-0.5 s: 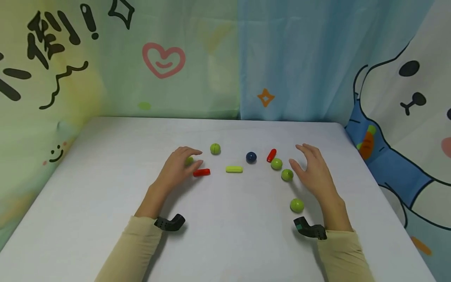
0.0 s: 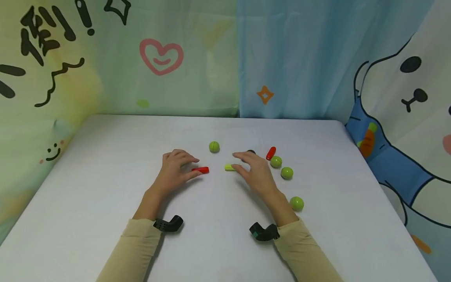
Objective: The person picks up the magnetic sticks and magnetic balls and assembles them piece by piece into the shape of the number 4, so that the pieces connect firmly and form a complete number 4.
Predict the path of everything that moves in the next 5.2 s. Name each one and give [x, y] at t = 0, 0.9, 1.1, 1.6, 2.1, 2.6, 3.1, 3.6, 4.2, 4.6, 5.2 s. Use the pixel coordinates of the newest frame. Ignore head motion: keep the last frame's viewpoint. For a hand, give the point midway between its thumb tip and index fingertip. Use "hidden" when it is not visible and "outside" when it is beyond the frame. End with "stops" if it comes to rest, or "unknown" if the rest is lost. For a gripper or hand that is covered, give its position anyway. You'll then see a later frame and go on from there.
green magnetic ball: [214, 146] [214, 146] [214, 146] [214, 146] [214, 146] [214, 146] [214, 146] [214, 146] [214, 148] [214, 147] [220, 161]
right hand: [238, 160] [212, 167] [213, 166] [216, 166] [217, 165] [217, 165] [222, 160] [220, 147] [218, 147] [218, 146] [223, 161]

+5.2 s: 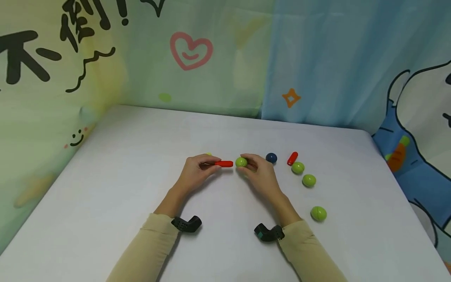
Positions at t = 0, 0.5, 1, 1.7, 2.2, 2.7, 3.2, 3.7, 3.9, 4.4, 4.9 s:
red magnetic stick: [224, 164] [224, 164] [224, 165] [225, 168] [222, 178] stops
green magnetic ball: [241, 162] [239, 163] [238, 166] [237, 168] [228, 164] stops
left hand: [226, 164] [227, 165] [227, 165] [227, 166] [229, 172] [230, 174] stops
right hand: [244, 162] [242, 164] [242, 165] [240, 167] [233, 164] [263, 160] [301, 157] [301, 166] [301, 166] [300, 166] [295, 171]

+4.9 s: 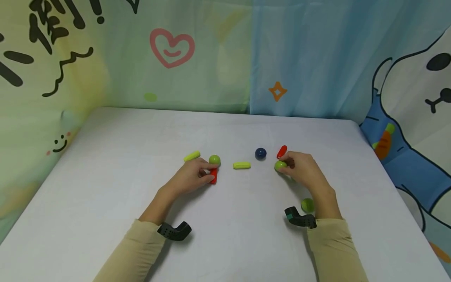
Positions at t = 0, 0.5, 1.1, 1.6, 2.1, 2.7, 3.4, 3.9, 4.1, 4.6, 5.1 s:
green magnetic ball: [280, 166] [270, 161] [223, 182] [217, 188] [216, 188] [215, 188] stops
right hand: [284, 165] [272, 162] [228, 180] [222, 188] [221, 189] [220, 189] [219, 187] [219, 186] [219, 186] [235, 165] [247, 166]

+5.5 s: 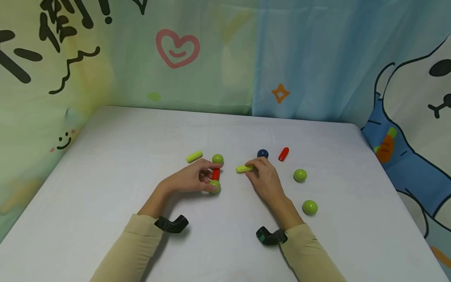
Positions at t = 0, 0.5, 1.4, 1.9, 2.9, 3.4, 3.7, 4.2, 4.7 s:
green magnetic ball: [218, 160] [218, 159] [216, 156] [217, 156] [209, 157] stops
yellow-green magnetic stick: [245, 168] [240, 172] [232, 181] [229, 181] [222, 186] stops
dark blue magnetic ball: [262, 154] [262, 154] [262, 154] [262, 154] [262, 154] [262, 156] [260, 160] [251, 174] [246, 181]
right hand: [250, 168] [247, 171] [239, 180] [238, 181] [256, 160] [263, 156] [262, 159] [254, 171] [250, 178]

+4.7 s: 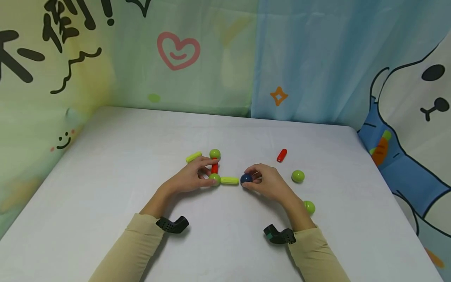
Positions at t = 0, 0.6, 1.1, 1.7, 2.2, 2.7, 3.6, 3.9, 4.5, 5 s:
red magnetic stick: [214, 168] [214, 168] [214, 170] [213, 174] [210, 175] [203, 177] [210, 164] stops
green magnetic ball: [214, 179] [215, 179] [215, 181] [213, 186] [209, 188] [202, 190] [209, 176] stops
yellow-green magnetic stick: [194, 157] [194, 157] [194, 157] [194, 157] [194, 158] [200, 153] [244, 157] [246, 157] [243, 160] [241, 162]
left hand: [223, 171] [223, 171] [223, 172] [221, 176] [218, 178] [212, 180] [218, 167] stops
right hand: [249, 178] [248, 179] [241, 162] [212, 150] [203, 154] [210, 151] [251, 149] [253, 150] [250, 152] [248, 153]

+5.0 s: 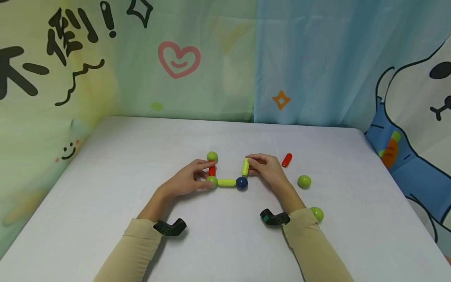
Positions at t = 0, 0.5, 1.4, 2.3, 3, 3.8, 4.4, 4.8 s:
green magnetic ball: [304, 182] [304, 182] [304, 182] [304, 182] [304, 182] [303, 180] [302, 177] [300, 166]
right hand: [252, 158] [249, 158] [246, 161] [242, 164] [244, 163] [302, 177] [302, 175] [299, 165]

